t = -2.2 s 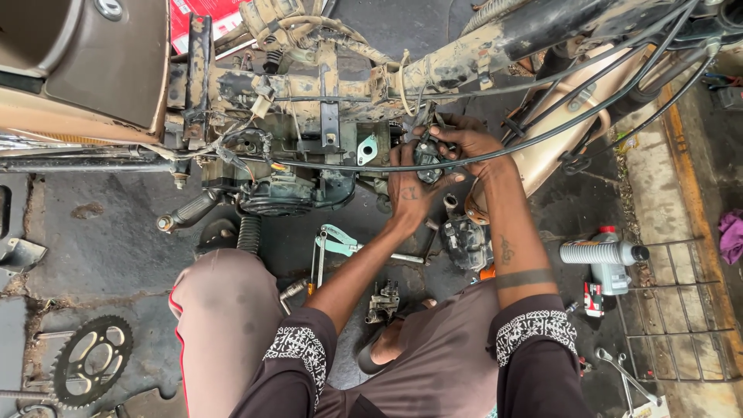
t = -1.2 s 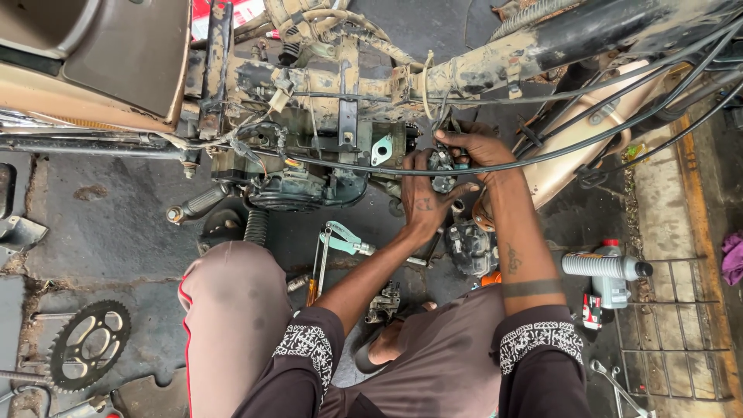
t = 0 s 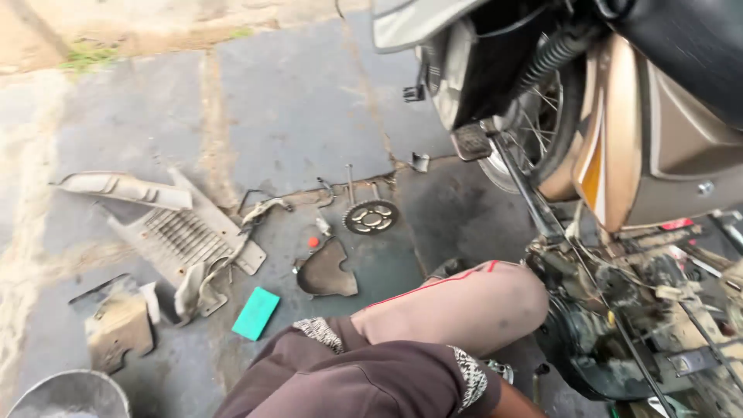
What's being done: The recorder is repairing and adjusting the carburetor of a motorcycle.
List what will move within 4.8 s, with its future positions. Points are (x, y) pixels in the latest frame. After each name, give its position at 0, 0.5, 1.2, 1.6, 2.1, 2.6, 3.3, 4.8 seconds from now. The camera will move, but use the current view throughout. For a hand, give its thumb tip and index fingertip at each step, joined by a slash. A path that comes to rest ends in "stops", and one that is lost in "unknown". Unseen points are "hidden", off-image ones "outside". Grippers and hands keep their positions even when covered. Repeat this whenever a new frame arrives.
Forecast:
grey metal carburetor: (638, 309) (653, 325) (651, 298) (628, 281) (592, 255) (584, 283) (562, 279) (572, 278)
left hand: (631, 377)/(627, 355) (650, 352)/(642, 308) (648, 314)/(663, 287) (735, 377)/outside (609, 284)/(589, 216) (595, 315)/(595, 258) (546, 285)/(584, 260) (577, 264)/(595, 265)
right hand: (546, 180)/(538, 178) (582, 220)/(568, 211) (594, 327)/(578, 309) (455, 153)/(450, 144) (605, 227)/(603, 219) (618, 259)/(616, 250) (607, 254)/(607, 244) (626, 260)/(620, 251)

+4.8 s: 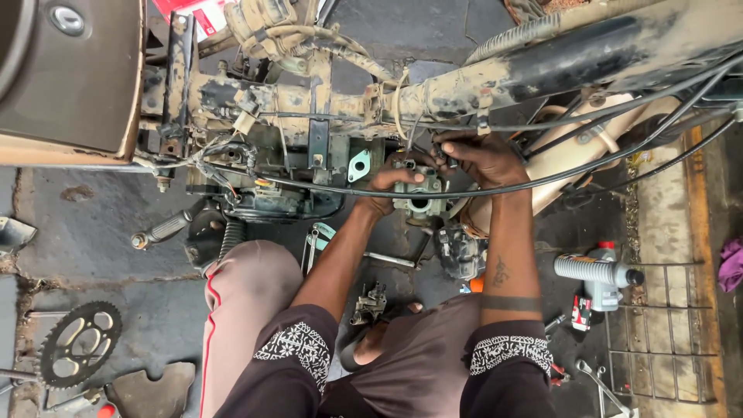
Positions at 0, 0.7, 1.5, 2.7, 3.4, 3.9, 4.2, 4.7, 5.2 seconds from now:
grey metal carburetor: (420, 194) (416, 193) (411, 209) (391, 225) (393, 222) (404, 217) (404, 214) (408, 198) (414, 194)
throttle slide and cap on cable: (448, 158) (446, 158) (446, 136) (450, 157) (446, 155) (433, 161) (433, 148) (423, 164) (437, 161)
left hand: (414, 181)/(431, 163) (409, 180)/(429, 163) (409, 200)/(423, 173) (390, 215)/(402, 174) (394, 213)/(401, 157) (409, 206)/(418, 160) (408, 202)/(420, 169) (412, 185)/(408, 165) (412, 182)/(414, 161)
right hand: (447, 149)/(440, 139) (446, 141)/(438, 135) (434, 140)/(451, 121) (433, 167)/(433, 141) (430, 161)/(434, 147) (431, 170)/(431, 157) (432, 160)/(437, 144) (429, 169)/(421, 153) (436, 167)/(428, 153)

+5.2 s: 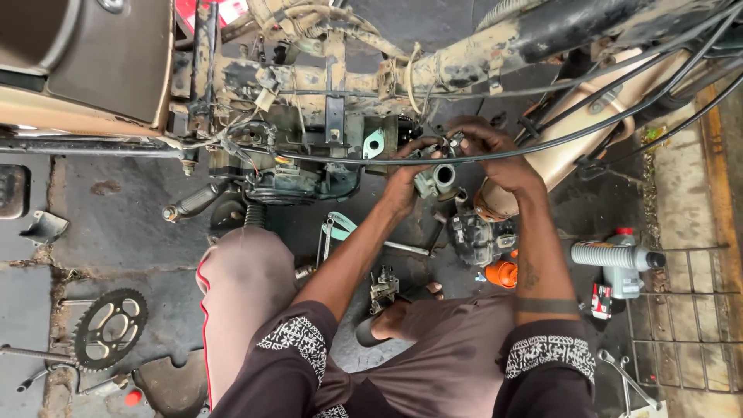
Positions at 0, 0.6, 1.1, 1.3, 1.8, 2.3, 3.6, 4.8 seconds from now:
grey metal carburetor: (437, 174) (439, 172) (430, 160) (429, 161) (431, 163) (430, 160) stops
throttle slide and cap on cable: (459, 140) (465, 121) (458, 135) (460, 138) (458, 148) (465, 140) (448, 137) (453, 146)
left hand: (434, 162)/(435, 143) (438, 151)/(432, 139) (443, 177)/(437, 138) (441, 178)/(437, 138) (440, 183)/(439, 143) (439, 181)/(441, 141) (451, 164)/(437, 132) (448, 166)/(440, 142)
right hand: (459, 145)/(450, 133) (463, 127)/(460, 120) (457, 137)/(451, 129) (460, 142)/(452, 131) (460, 150)/(452, 138) (462, 144)/(452, 132) (452, 142)/(450, 123) (453, 145)/(446, 131)

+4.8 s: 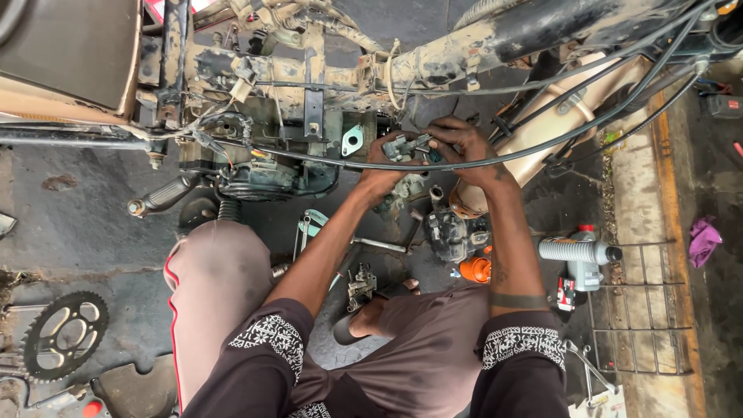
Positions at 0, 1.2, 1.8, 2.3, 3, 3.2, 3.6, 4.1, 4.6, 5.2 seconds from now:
grey metal carburetor: (406, 157) (397, 160) (375, 174) (397, 183) (397, 183) (397, 185) (406, 183) (419, 175) stops
throttle slide and cap on cable: (431, 146) (427, 157) (455, 150) (450, 160) (434, 170) (430, 170) (430, 171) (439, 161) (441, 162) (438, 142)
left hand: (426, 166)/(417, 142) (416, 175)/(411, 144) (392, 183)/(360, 156) (414, 197)/(404, 163) (399, 198)/(400, 162) (400, 199)/(402, 163) (406, 198)/(410, 158) (427, 185)/(423, 153) stops
right hand: (431, 146)/(424, 131) (452, 122)/(440, 122) (447, 137)/(441, 132) (450, 151)/(437, 137) (439, 181)/(428, 156) (436, 178)/(424, 157) (430, 183)/(420, 159) (430, 172)/(431, 155) (432, 171)/(429, 151) (437, 153)/(441, 129)

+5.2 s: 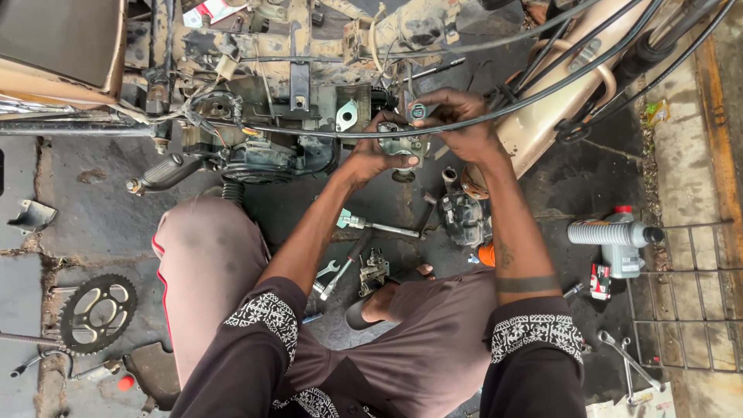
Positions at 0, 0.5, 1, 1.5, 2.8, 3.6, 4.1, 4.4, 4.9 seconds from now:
throttle slide and cap on cable: (418, 113) (423, 120) (418, 119) (402, 127) (414, 128) (404, 127) (395, 131) stops
left hand: (416, 165)/(405, 125) (415, 166)/(404, 129) (414, 168)/(404, 132) (414, 169)/(401, 125) (410, 170)/(398, 133) (413, 164)/(394, 123) (414, 161)/(389, 129) stops
right hand: (418, 125)/(420, 99) (426, 132)/(424, 111) (428, 127)/(423, 109) (409, 144)/(411, 123) (417, 140)/(406, 117) (409, 140)/(405, 121) (404, 138)/(401, 122) stops

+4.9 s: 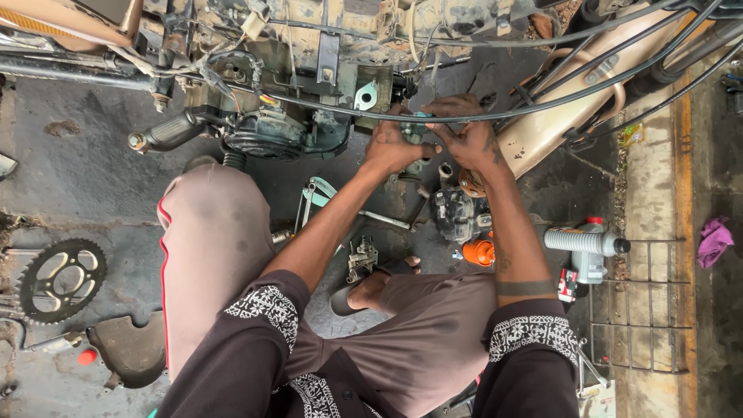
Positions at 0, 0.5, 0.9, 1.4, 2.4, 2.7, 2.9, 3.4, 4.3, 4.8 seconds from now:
left hand: (436, 152)/(410, 118) (435, 152)/(410, 116) (433, 152)/(407, 113) (434, 152)/(405, 113) (431, 152)/(392, 100) (430, 156)/(390, 105) (431, 158)/(392, 107) (433, 145)/(398, 99) (437, 146)/(422, 134) (442, 145)/(409, 118)
right hand: (427, 124)/(425, 110) (428, 129)/(423, 110) (426, 130)/(422, 112) (433, 131)/(426, 114) (432, 122)/(429, 104) (429, 123)/(427, 109) (429, 126)/(426, 110) (446, 115)/(446, 104) (441, 118)/(443, 123) (438, 119)/(441, 130)

